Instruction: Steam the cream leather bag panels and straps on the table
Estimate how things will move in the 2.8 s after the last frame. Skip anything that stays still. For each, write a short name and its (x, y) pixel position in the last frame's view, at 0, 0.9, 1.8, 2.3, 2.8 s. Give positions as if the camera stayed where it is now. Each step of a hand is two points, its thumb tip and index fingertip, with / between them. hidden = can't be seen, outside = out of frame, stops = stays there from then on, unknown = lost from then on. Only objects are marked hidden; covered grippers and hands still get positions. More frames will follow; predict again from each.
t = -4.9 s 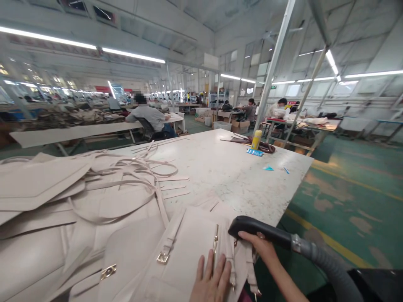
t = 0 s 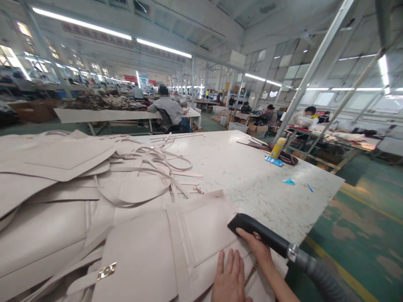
black steamer nozzle with grey hose: hidden (220, 208) (196, 211) (197, 207) (250, 282)
cream leather flap panel with gold clasp: (173, 247) (178, 255) (170, 256) (173, 262) (183, 260)
left hand: (247, 289)/(243, 261) (217, 258)/(224, 245) (166, 223)/(169, 220) (167, 225)/(173, 218) (168, 223)/(176, 219)

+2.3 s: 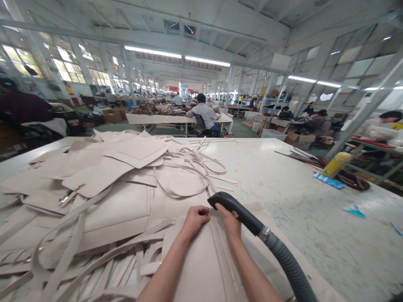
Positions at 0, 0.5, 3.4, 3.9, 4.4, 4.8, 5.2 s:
black steamer nozzle with grey hose: (237, 211) outside (249, 258) (291, 290) outside outside hidden
cream leather flap panel with gold clasp: (211, 256) (220, 258) (169, 176) stops
left hand: (208, 219)/(212, 214) (208, 218)/(215, 216) (213, 279)/(217, 288) (215, 279)/(214, 263) (201, 229)/(201, 230) (204, 229)/(204, 227) (230, 280)/(241, 268)
right hand: (219, 203)/(222, 204) (269, 296)/(270, 277) (232, 244)/(231, 242) unknown

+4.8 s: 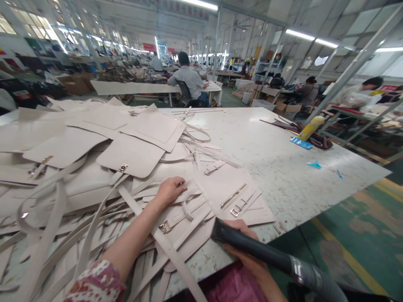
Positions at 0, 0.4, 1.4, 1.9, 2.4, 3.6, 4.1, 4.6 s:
black steamer nozzle with grey hose: (252, 247) hidden hidden (242, 255) (247, 243) hidden (258, 245) (271, 258)
cream leather panel with zipper and buckles: (230, 194) (230, 194) (233, 196) (230, 195) (227, 191) (231, 196) (229, 192) (229, 206)
left hand: (185, 188)/(185, 187) (204, 218)/(214, 209) (217, 228)/(217, 230) (207, 222)/(213, 228) (212, 229)/(213, 224) (210, 223)/(217, 224) (219, 221)/(216, 223) (194, 249)/(202, 238)

